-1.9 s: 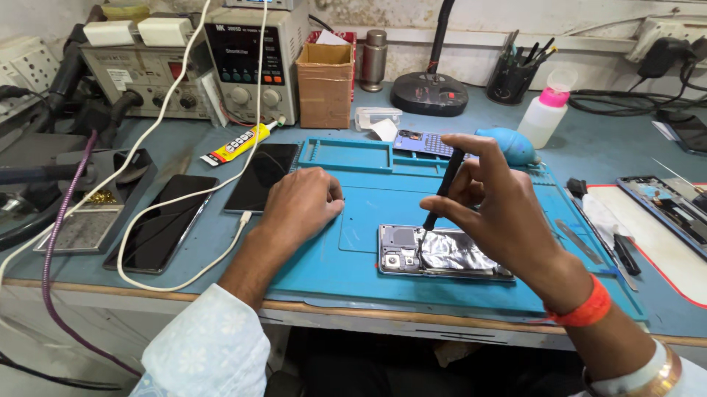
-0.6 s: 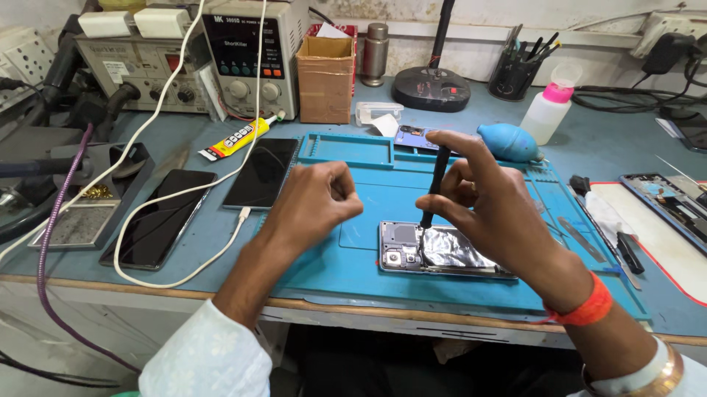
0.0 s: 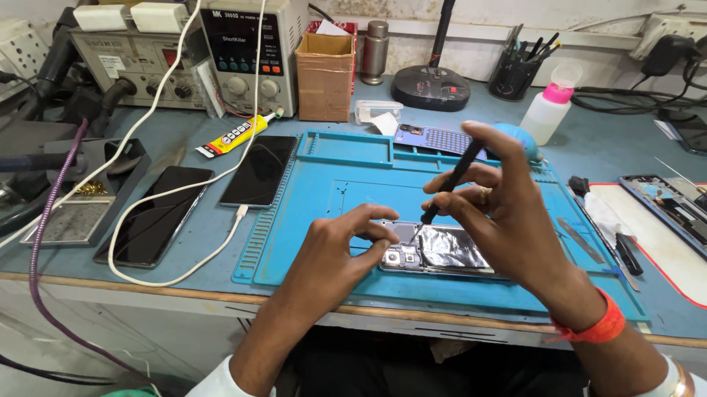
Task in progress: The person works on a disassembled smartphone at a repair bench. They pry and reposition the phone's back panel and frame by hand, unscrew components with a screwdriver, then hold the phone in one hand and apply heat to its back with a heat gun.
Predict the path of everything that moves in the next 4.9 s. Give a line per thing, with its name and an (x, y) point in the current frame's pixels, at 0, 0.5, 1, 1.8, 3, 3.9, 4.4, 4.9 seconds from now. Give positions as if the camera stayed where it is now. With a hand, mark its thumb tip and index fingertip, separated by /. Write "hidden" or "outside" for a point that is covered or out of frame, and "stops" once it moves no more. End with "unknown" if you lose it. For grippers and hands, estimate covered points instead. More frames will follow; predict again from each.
black precision screwdriver: (451, 184) (438, 176) (414, 198) (396, 206) (400, 200) (394, 207) (401, 202) (419, 189)
left hand: (393, 242)/(397, 213) (390, 251)/(386, 200) (373, 269)/(383, 221) (325, 226)/(328, 210) (360, 216)/(355, 200) (378, 252)/(371, 194) (378, 254)/(374, 200) (386, 262)/(385, 205)
right hand: (441, 198)/(464, 128) (429, 190)/(466, 118) (408, 219)/(425, 150) (383, 229)/(392, 154) (392, 223)/(394, 147) (389, 230)/(390, 158) (392, 226)/(401, 150) (407, 205)/(437, 134)

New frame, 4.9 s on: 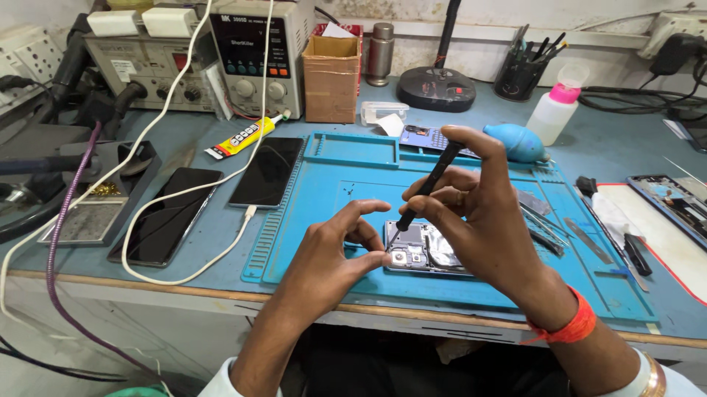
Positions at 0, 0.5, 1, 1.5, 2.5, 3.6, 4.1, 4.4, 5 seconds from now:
black precision screwdriver: (425, 190) (434, 188) (457, 203) (449, 214) (454, 205) (447, 207) (455, 200) (442, 207) (444, 207)
left hand: (392, 262)/(391, 205) (396, 260)/(392, 209) (410, 268)/(430, 218) (404, 268)/(422, 215) (343, 195)/(338, 183) (347, 198)/(344, 191) (345, 195)/(339, 187) (345, 195)/(344, 188) (345, 201)/(340, 192)
right hand: (413, 206)/(443, 135) (429, 204)/(456, 133) (450, 221)/(471, 152) (449, 231)/(453, 168) (435, 222)/(460, 151) (437, 229)/(447, 163) (446, 223)/(465, 153) (434, 229)/(443, 166) (434, 232)/(447, 161)

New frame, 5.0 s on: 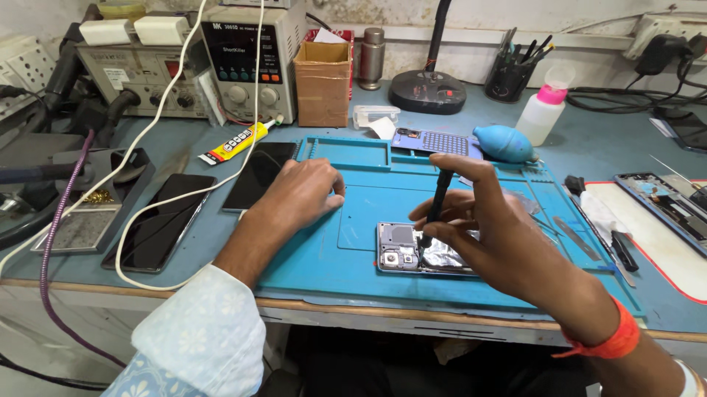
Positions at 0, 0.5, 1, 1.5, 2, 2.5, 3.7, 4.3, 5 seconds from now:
black precision screwdriver: (435, 207) (432, 206) (458, 187) (441, 170) (429, 172) (403, 175) (395, 170) (397, 171) (387, 176)
left hand: (339, 204)/(334, 195) (338, 197)/(337, 191) (340, 200)/(332, 194) (391, 240)/(387, 202) (385, 235)/(382, 197) (365, 231)/(381, 193) (343, 213)/(338, 206) (352, 219)/(346, 214) (353, 219)/(346, 212)
right hand: (426, 232)/(437, 162) (422, 226)/(434, 157) (447, 204)/(481, 134) (429, 182)/(477, 116) (422, 186)/(459, 117) (395, 189)/(413, 123) (392, 176)/(397, 114) (392, 175)/(397, 119) (388, 179)/(383, 126)

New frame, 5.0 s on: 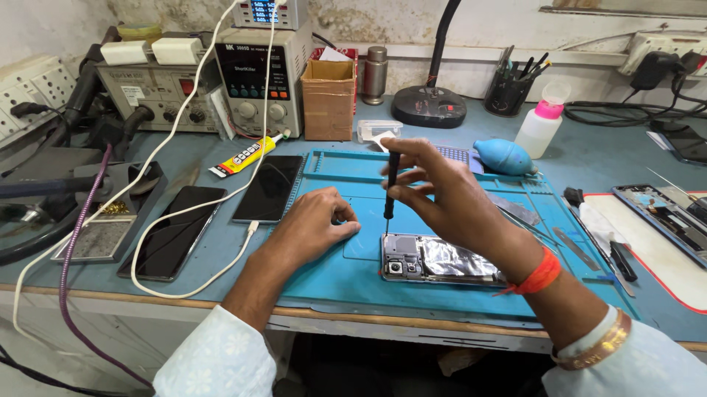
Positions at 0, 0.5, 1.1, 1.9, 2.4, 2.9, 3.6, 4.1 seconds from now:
black precision screwdriver: (391, 187) (398, 184) (392, 187) (395, 182) (413, 173) (437, 178) (435, 189) (431, 191)
left hand: (357, 230)/(350, 223) (356, 230)/(349, 223) (358, 225)/(350, 219) (386, 240)/(378, 210) (388, 235)/(379, 201) (400, 239)/(405, 205) (394, 247)/(414, 208) (392, 249)/(412, 210)
right hand: (391, 191)/(387, 140) (392, 191)/(398, 139) (388, 194)/(389, 137) (388, 192)/(397, 133) (409, 180)/(435, 122) (432, 187)/(451, 126) (429, 200)/(443, 142) (425, 203)/(434, 144)

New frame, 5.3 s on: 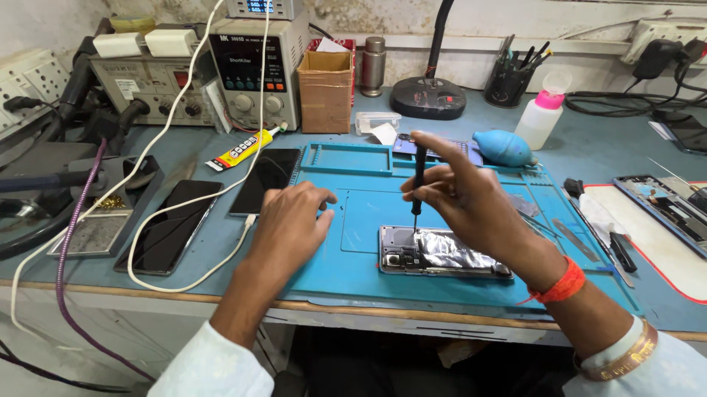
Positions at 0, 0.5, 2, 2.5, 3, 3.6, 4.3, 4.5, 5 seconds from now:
black precision screwdriver: (419, 182) (422, 179) (425, 173) (426, 169) (417, 184) (403, 193) (400, 190) (406, 187) (407, 186)
left hand: (331, 214)/(331, 202) (337, 209)/(338, 202) (392, 226)/(394, 202) (395, 237)/(393, 198) (391, 240)/(397, 201) (378, 242)/(390, 210) (341, 210)/(340, 203) (342, 211)/(340, 204) (347, 206)/(336, 202)
right hand: (415, 194)/(417, 131) (415, 193)/(420, 132) (420, 181)/(435, 123) (423, 176)/(448, 117) (413, 192)/(427, 133) (410, 204)/(401, 149) (400, 207)/(399, 144) (400, 200)/(406, 136) (405, 196)/(409, 137)

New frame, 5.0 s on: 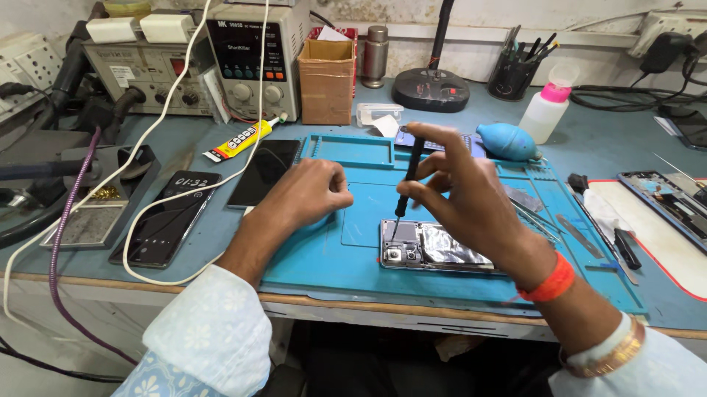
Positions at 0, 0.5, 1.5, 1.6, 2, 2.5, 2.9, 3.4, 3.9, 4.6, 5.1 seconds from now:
black precision screwdriver: (409, 180) (406, 180) (405, 185) (405, 182) (406, 184) (423, 174) (426, 171) (413, 183) (409, 185) (399, 187) (399, 187)
left hand: (347, 199)/(336, 196) (359, 208)/(353, 202) (371, 224)/(375, 209) (370, 225)/(374, 211) (382, 235)/(384, 209) (387, 238)/(389, 207) (388, 238)/(386, 208) (388, 243)/(391, 216) (383, 245)/(387, 219) (366, 219)/(375, 202) (343, 186)/(346, 180)
right hand: (406, 190)/(412, 129) (403, 185)/(405, 126) (403, 194)/(406, 135) (401, 192)/(406, 132) (401, 194)/(408, 135) (414, 179)/(441, 119) (419, 177)/(448, 115) (408, 195)/(423, 135) (403, 198)/(417, 140) (398, 197)/(398, 139) (398, 197)/(401, 136)

